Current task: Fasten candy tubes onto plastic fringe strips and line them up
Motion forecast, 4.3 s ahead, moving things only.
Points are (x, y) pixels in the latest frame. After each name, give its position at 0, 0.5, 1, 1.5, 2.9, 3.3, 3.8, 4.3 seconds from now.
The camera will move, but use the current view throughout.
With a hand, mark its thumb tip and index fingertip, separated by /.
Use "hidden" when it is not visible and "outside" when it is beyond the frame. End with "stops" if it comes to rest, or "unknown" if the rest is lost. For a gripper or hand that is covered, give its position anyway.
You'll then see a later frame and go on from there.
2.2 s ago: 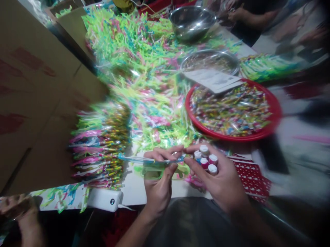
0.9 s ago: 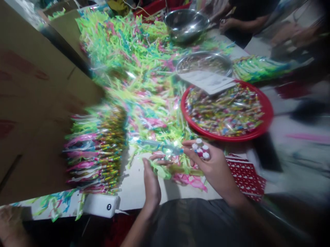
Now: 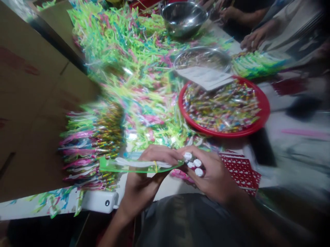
bunch of white-capped candy tubes: (194, 165) (192, 167) (188, 164) (200, 152) (200, 165) (204, 167) (194, 162) (197, 169)
blue plastic strip: hidden hidden hidden (165, 143) (194, 117) (196, 117) (187, 125) (196, 121)
green plastic strip: (140, 165) (141, 159) (146, 155) (79, 156) (115, 181) (114, 189) (109, 205) (145, 220)
left hand: (171, 171)/(171, 165) (166, 168)/(168, 165) (172, 167)/(172, 162) (144, 156)/(125, 157) (164, 164)/(149, 171) (166, 170)/(148, 178) (157, 161)/(151, 157) (167, 175)/(173, 165)
right hand: (182, 168)/(177, 160) (177, 166)/(171, 159) (174, 169)/(169, 165) (185, 151)/(181, 147) (175, 166)/(184, 168) (177, 171)/(187, 172) (173, 162)/(181, 165) (170, 170)/(181, 172)

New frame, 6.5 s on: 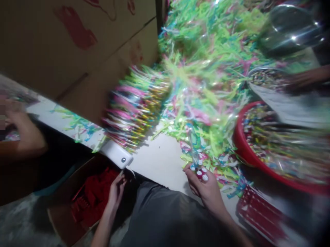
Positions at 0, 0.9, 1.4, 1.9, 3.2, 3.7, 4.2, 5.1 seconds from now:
bunch of white-capped candy tubes: (202, 175) (239, 180) (266, 187) (272, 189) (246, 177) (214, 170) (215, 169) (212, 174)
blue plastic strip: (194, 150) (219, 131) (215, 128) (220, 130) (218, 137) hidden hidden hidden
green plastic strip: hidden (212, 144) (206, 133) (211, 149) (196, 136) (146, 78) hidden hidden
left hand: (117, 175)/(118, 178) (240, 164)/(235, 164) (226, 148)/(226, 146) (235, 159)/(233, 156) (221, 148)/(207, 137) (153, 78)/(154, 81) (143, 68)/(131, 61) (172, 68)/(170, 65)
right hand: (186, 169)/(185, 172) (223, 170)/(214, 159) (242, 167)/(241, 160) (247, 169)/(250, 159) (224, 163)/(221, 159) (201, 161)/(195, 163) (203, 161)/(197, 163) (201, 167)/(197, 166)

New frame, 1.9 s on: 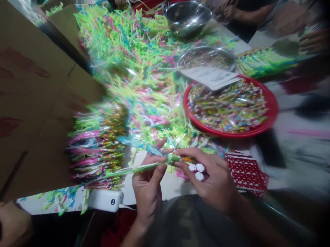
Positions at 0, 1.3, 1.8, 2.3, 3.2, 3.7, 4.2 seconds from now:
bunch of white-capped candy tubes: (197, 172) (190, 166) (180, 166) (182, 164) (186, 168) (184, 168) (183, 167)
blue plastic strip: (142, 145) (157, 144) hidden hidden hidden hidden hidden
green plastic strip: (139, 168) (140, 153) (84, 125) hidden hidden hidden hidden
left hand: (164, 162)/(162, 160) (159, 154)/(152, 147) (89, 121)/(95, 121) (80, 115)/(67, 115) (86, 114)/(89, 109) unknown
right hand: (178, 163)/(175, 155) (170, 164)/(170, 159) (165, 167)/(167, 168) (167, 165)/(169, 167) (173, 169)/(173, 167) stops

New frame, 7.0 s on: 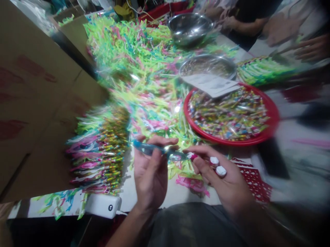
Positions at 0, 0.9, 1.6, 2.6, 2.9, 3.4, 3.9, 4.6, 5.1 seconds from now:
bunch of white-capped candy tubes: (217, 167) (213, 176) (201, 175) (212, 164) (215, 167) (191, 176) (197, 174) (223, 185) (212, 189)
blue plastic strip: (157, 149) (145, 175) hidden (183, 177) (171, 169) (160, 153) (166, 163) (146, 171) (142, 171)
blue plastic strip: hidden hidden hidden hidden hidden (176, 177) (179, 176) (183, 175) (184, 174)
candy tube with pink collar: (195, 158) (187, 171) hidden (186, 147) (167, 142) (140, 143) (171, 161) (194, 194) (199, 198)
left hand: (162, 150)/(154, 137) (183, 173)/(171, 175) (175, 175)/(169, 162) (192, 157)/(196, 165) (182, 157)/(179, 155) (163, 149)/(163, 148) (170, 166)/(177, 152) (178, 180)/(181, 172) (177, 180)/(180, 172)
right hand: (191, 156)/(185, 153) (188, 165)/(183, 167) (189, 169)/(186, 170) (196, 156)/(192, 151) (197, 159)/(193, 141) (176, 174)/(180, 187) (199, 174)/(186, 165) (197, 174)/(188, 167) (195, 175)/(185, 168)

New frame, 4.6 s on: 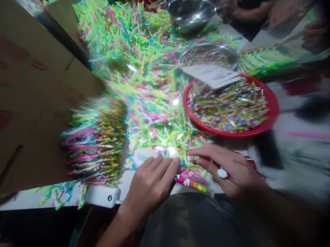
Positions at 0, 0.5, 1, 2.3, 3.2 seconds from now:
bunch of white-capped candy tubes: (222, 173) (211, 177) (202, 191) (188, 185) hidden
blue plastic strip: (144, 162) (139, 162) (150, 172) (156, 164) (138, 162)
blue plastic strip: (181, 165) (183, 164) (181, 178) hidden hidden
pink plastic strip: (195, 176) (195, 176) (195, 176) (170, 157) (186, 165)
candy tube with pink collar: (192, 183) (197, 186) (190, 193) (146, 168) (187, 207)
left hand: (176, 170)/(179, 162) (175, 170)/(179, 163) (174, 181)/(180, 179) (169, 156)/(166, 157) (176, 172)/(181, 164)
right hand: (196, 163)/(187, 156) (193, 164)/(184, 158) (191, 181)/(182, 178) (180, 175)/(176, 164) (199, 168)/(189, 156)

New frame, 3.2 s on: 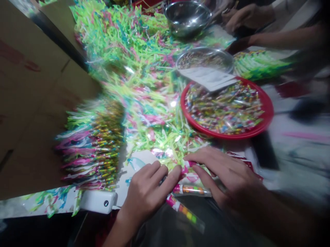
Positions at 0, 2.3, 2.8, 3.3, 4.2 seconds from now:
left hand: (174, 176)/(180, 168) (110, 107)/(109, 105) (99, 108)/(98, 105) (100, 107)/(99, 103) (124, 109)/(124, 105)

